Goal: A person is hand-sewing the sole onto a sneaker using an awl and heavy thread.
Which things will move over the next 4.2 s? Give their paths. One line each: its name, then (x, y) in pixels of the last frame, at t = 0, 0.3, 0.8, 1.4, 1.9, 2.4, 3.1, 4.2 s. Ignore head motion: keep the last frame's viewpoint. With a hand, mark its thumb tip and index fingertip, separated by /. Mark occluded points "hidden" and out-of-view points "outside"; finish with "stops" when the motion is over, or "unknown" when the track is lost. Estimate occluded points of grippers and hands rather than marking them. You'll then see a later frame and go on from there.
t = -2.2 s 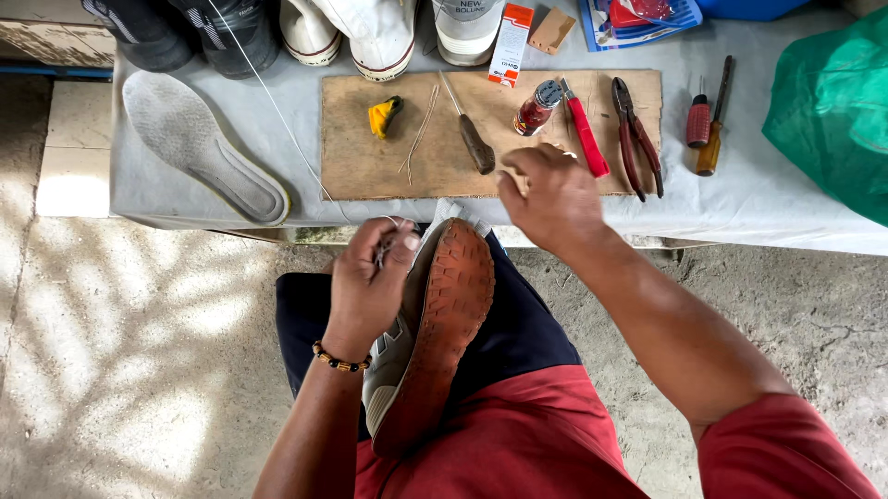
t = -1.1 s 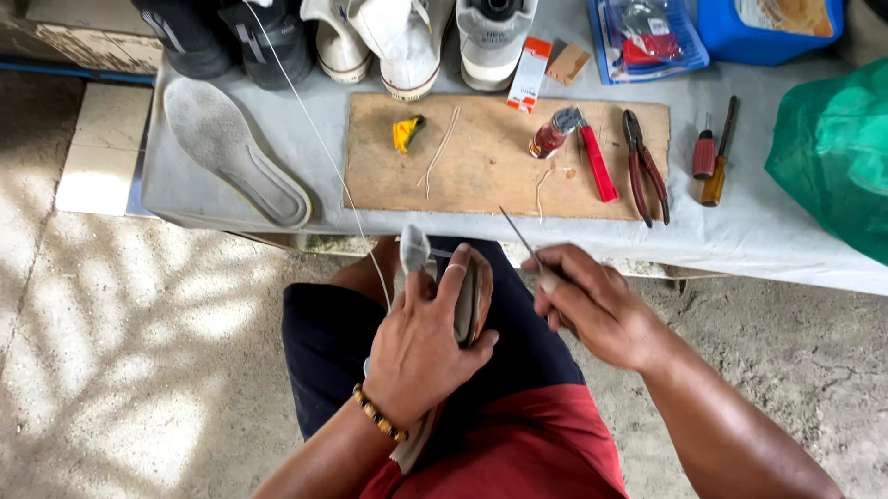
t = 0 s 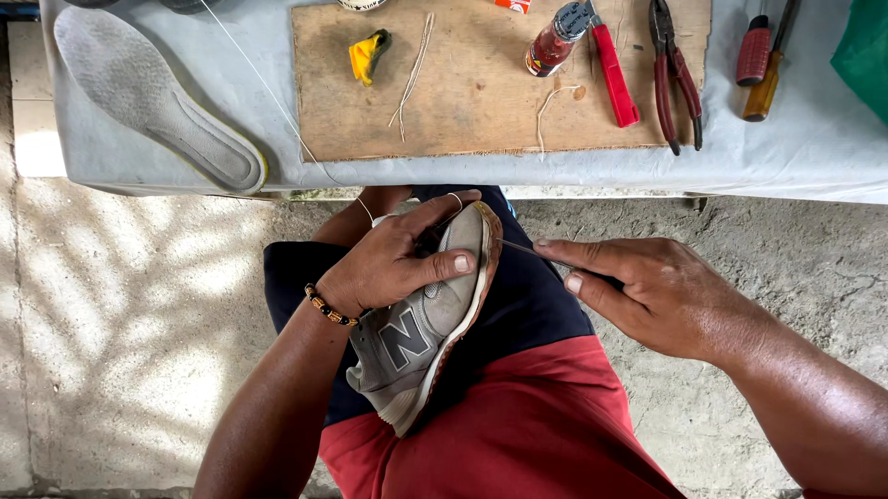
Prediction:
grey New Balance sneaker: (423, 319) (423, 320) (421, 323) (423, 331) (420, 332) (411, 337) (402, 366) (398, 349)
wooden-handled awl: (572, 270) (570, 278) (567, 279) (575, 266) (567, 261) (552, 256) (569, 244) (563, 257)
long white sewing thread: (340, 184) (339, 184) (337, 183) (334, 187) (331, 184) (326, 188) (388, 216) (409, 230)
left hand: (470, 261)/(480, 196) (467, 260)/(473, 194) (468, 266)/(472, 197) (488, 275)/(479, 201) (484, 274)/(471, 204) (481, 275)/(462, 208) (477, 221)/(544, 224) (329, 266)/(330, 258)
right hand: (574, 282)/(537, 245) (570, 291)/(534, 257) (577, 290)/(533, 256) (590, 280)/(539, 254) (563, 268)/(515, 255) (532, 260)/(502, 253) (519, 256)/(500, 233) (570, 196)/(570, 204)

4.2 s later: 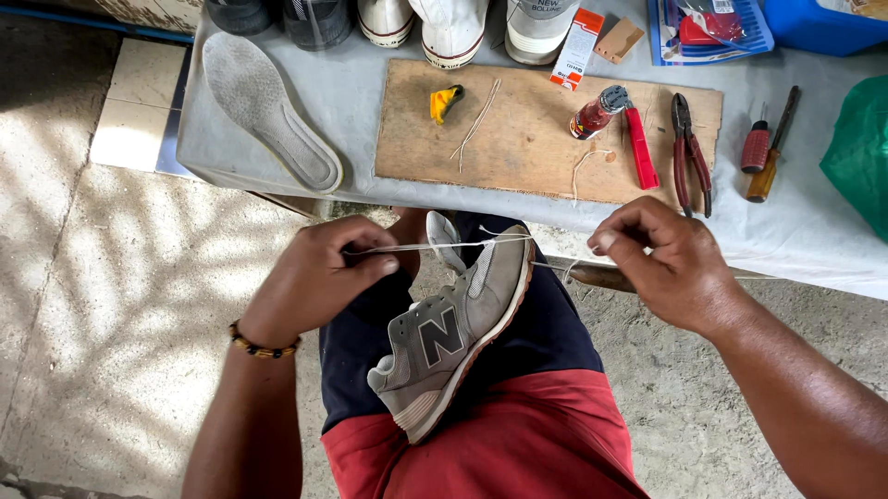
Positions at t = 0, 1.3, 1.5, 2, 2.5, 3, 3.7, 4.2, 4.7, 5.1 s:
grey New Balance sneaker: (452, 330) (452, 330) (452, 330) (452, 330) (452, 330) (452, 330) (452, 330) (464, 333) (476, 349) (468, 341)
long white sewing thread: (465, 243) (460, 179) (456, 176) (527, 178) (467, 199) (488, 240) (452, 290) (377, 266) (371, 273) (372, 261)
left hand: (392, 262)/(394, 255) (259, 222)/(266, 217) (410, 231)/(401, 191) (435, 218)/(439, 219) (406, 206)/(404, 201) (462, 251)/(466, 239) (365, 348)/(382, 346) (428, 340)/(449, 333) (483, 316)/(483, 329) (464, 312)/(482, 313)
right hand: (604, 235)/(602, 242) (648, 182)/(653, 183) (581, 210)/(582, 207) (679, 133)/(687, 134) (539, 206)/(532, 200) (516, 242)/(511, 233) (503, 265)/(496, 260) (555, 263)/(559, 272) (544, 274)/(570, 292) (547, 268)/(565, 288)

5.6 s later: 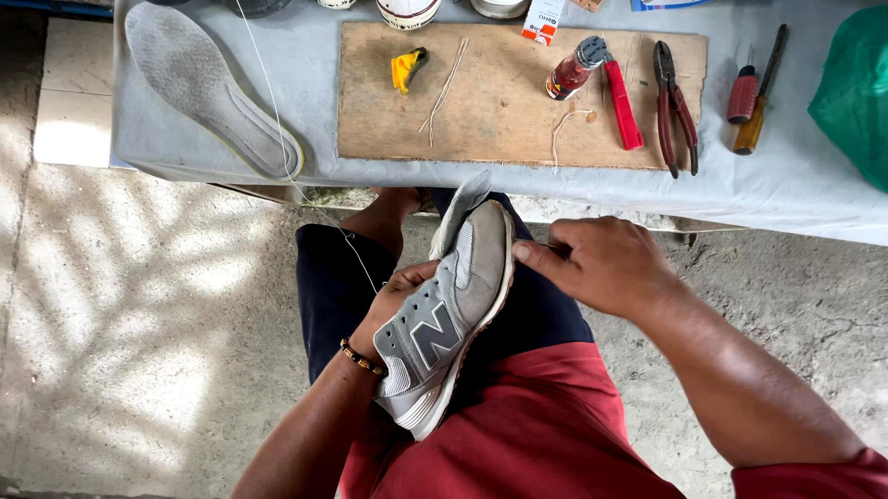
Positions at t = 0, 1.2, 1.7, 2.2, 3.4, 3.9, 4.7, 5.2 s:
grey New Balance sneaker: (447, 316) (437, 316) (438, 313) (445, 321) (415, 323) (422, 311) (436, 316) (452, 324)
wooden-handled awl: (566, 251) (569, 253) (585, 254) (588, 250) (560, 193) (560, 193) (560, 233) (566, 230)
long white sewing thread: (350, 243) (348, 238) (348, 242) (343, 247) (340, 214) (449, 211) (346, 239) (366, 244)
left hand: (448, 276)/(462, 278) (441, 287)/(449, 283) (446, 285)/(465, 291) (435, 300)/(443, 283) (455, 271)/(478, 253) (400, 237)/(401, 220) (420, 301)/(443, 293) (456, 288)/(473, 299)
right hand: (516, 238)/(563, 271) (557, 233)/(518, 221) (572, 267)/(540, 240) (581, 262)/(540, 240) (494, 244)/(442, 180) (512, 206)/(503, 197) (525, 231)/(535, 236) (528, 239)/(568, 247)

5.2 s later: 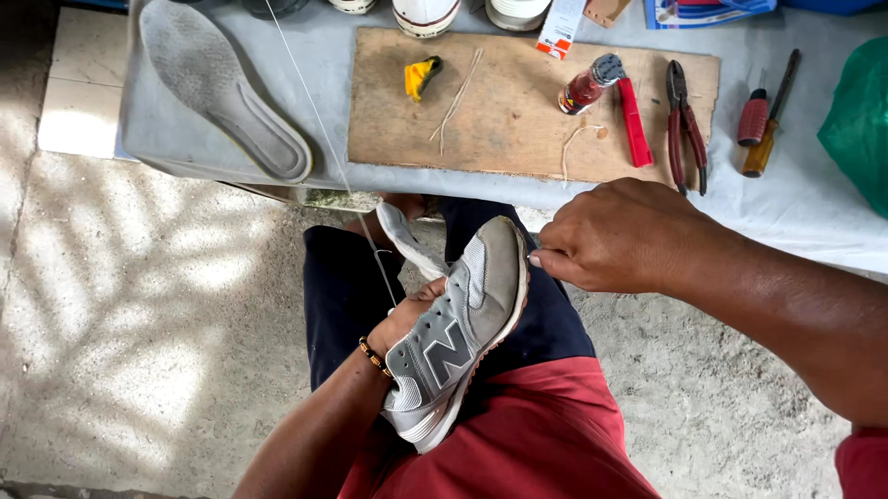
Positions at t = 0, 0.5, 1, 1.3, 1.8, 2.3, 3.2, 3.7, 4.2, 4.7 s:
grey New Balance sneaker: (457, 333) (453, 331) (451, 331) (442, 322) (436, 325) (433, 322) (434, 321) (439, 320) (439, 324) (435, 327)
wooden-handled awl: (583, 249) (576, 257) (572, 283) (645, 263) (688, 232) (545, 258) (546, 250) (576, 265) (574, 264) (559, 251)
long white sewing thread: (375, 249) (373, 248) (378, 248) (532, 235) (529, 236) (539, 223) (534, 231) (531, 254) (528, 257) (519, 263)
left hand: (462, 298)/(480, 309) (452, 291)/(465, 292) (455, 289)/(467, 290) (447, 294)/(459, 267) (445, 320)/(450, 310) (431, 296)/(437, 307) (494, 261)/(480, 184) (493, 262)/(477, 189) (494, 274)/(478, 202) (495, 276)/(478, 205)
right hand: (539, 253)/(579, 262) (521, 269)/(548, 266) (538, 259)/(545, 287) (659, 189)/(653, 233) (740, 165)/(701, 220) (484, 257)/(525, 257) (539, 244)/(520, 228) (571, 279)/(542, 251) (586, 285)/(545, 260) (562, 272)/(526, 253)

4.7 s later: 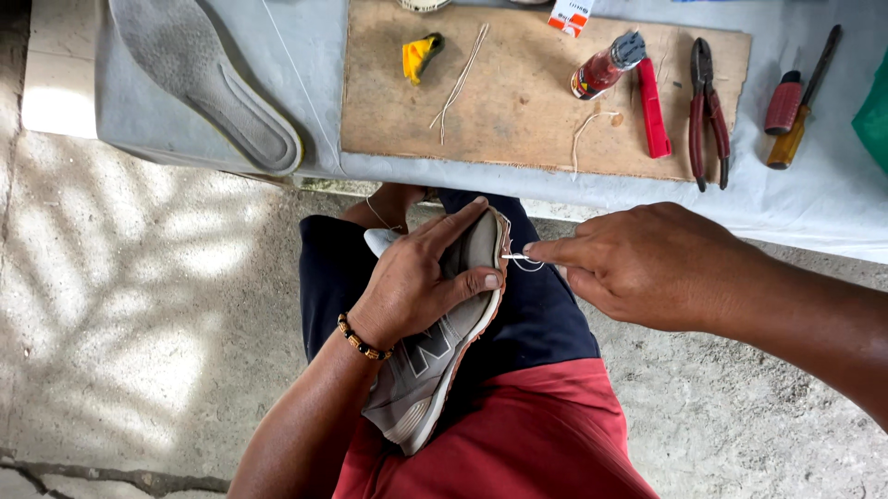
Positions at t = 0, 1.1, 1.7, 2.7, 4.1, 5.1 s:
wooden-handled awl: (572, 263) (561, 256) (578, 245) (580, 245) (568, 260) (620, 245)
long white sewing thread: (524, 263) (506, 266) (538, 237) (366, 291) (390, 232) (540, 234)
left hand: (499, 280)/(482, 201) (500, 282)/(481, 200) (411, 269)/(430, 267) (313, 305)/(327, 309) (440, 283)/(458, 282) (442, 284)/(454, 283)
right hand: (571, 275)/(533, 252) (536, 260)/(510, 256) (556, 258)/(544, 218) (559, 256)/(551, 230) (525, 260)/(536, 265) (574, 248)/(590, 257)

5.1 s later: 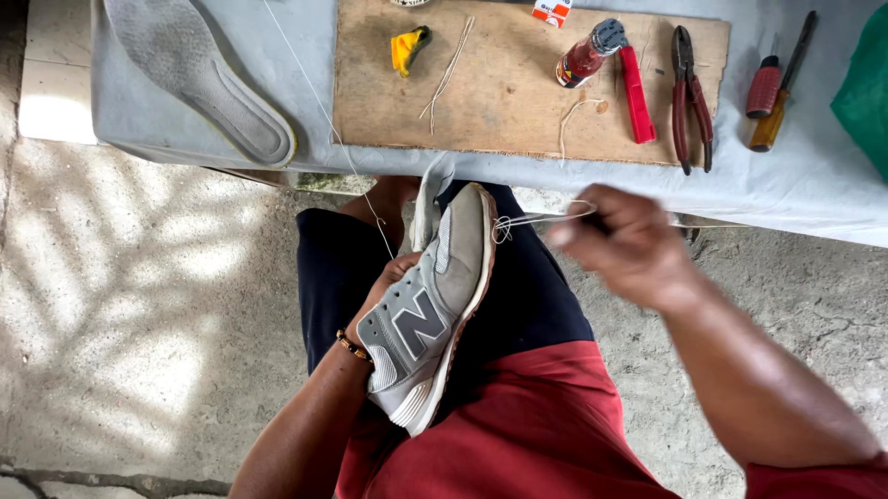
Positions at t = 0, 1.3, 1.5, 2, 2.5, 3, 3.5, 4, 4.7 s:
wooden-handled awl: (604, 226) (606, 202) (577, 254) (571, 226) (571, 237) (630, 252) (554, 238) (578, 277) (548, 241)
long white sewing thread: (527, 219) (364, 230) (367, 229) (508, 220) (506, 228) (533, 215) (522, 198) (532, 229) (507, 220)
left hand: (434, 273)/(446, 272) (387, 284)/(392, 272) (399, 284)/(406, 281) (401, 283)/(408, 285) (400, 287)/(407, 286) (408, 291)/(410, 286) (411, 294)/(417, 290) (425, 318)/(433, 287) (430, 318)/(435, 286)
right hand: (560, 230)/(576, 239) (571, 207)/(589, 169) (564, 246)/(544, 237) (541, 223)/(529, 215) (545, 229)/(535, 224) (642, 223)/(618, 217) (519, 225)/(510, 197) (593, 238)/(580, 273) (480, 259)/(518, 236)

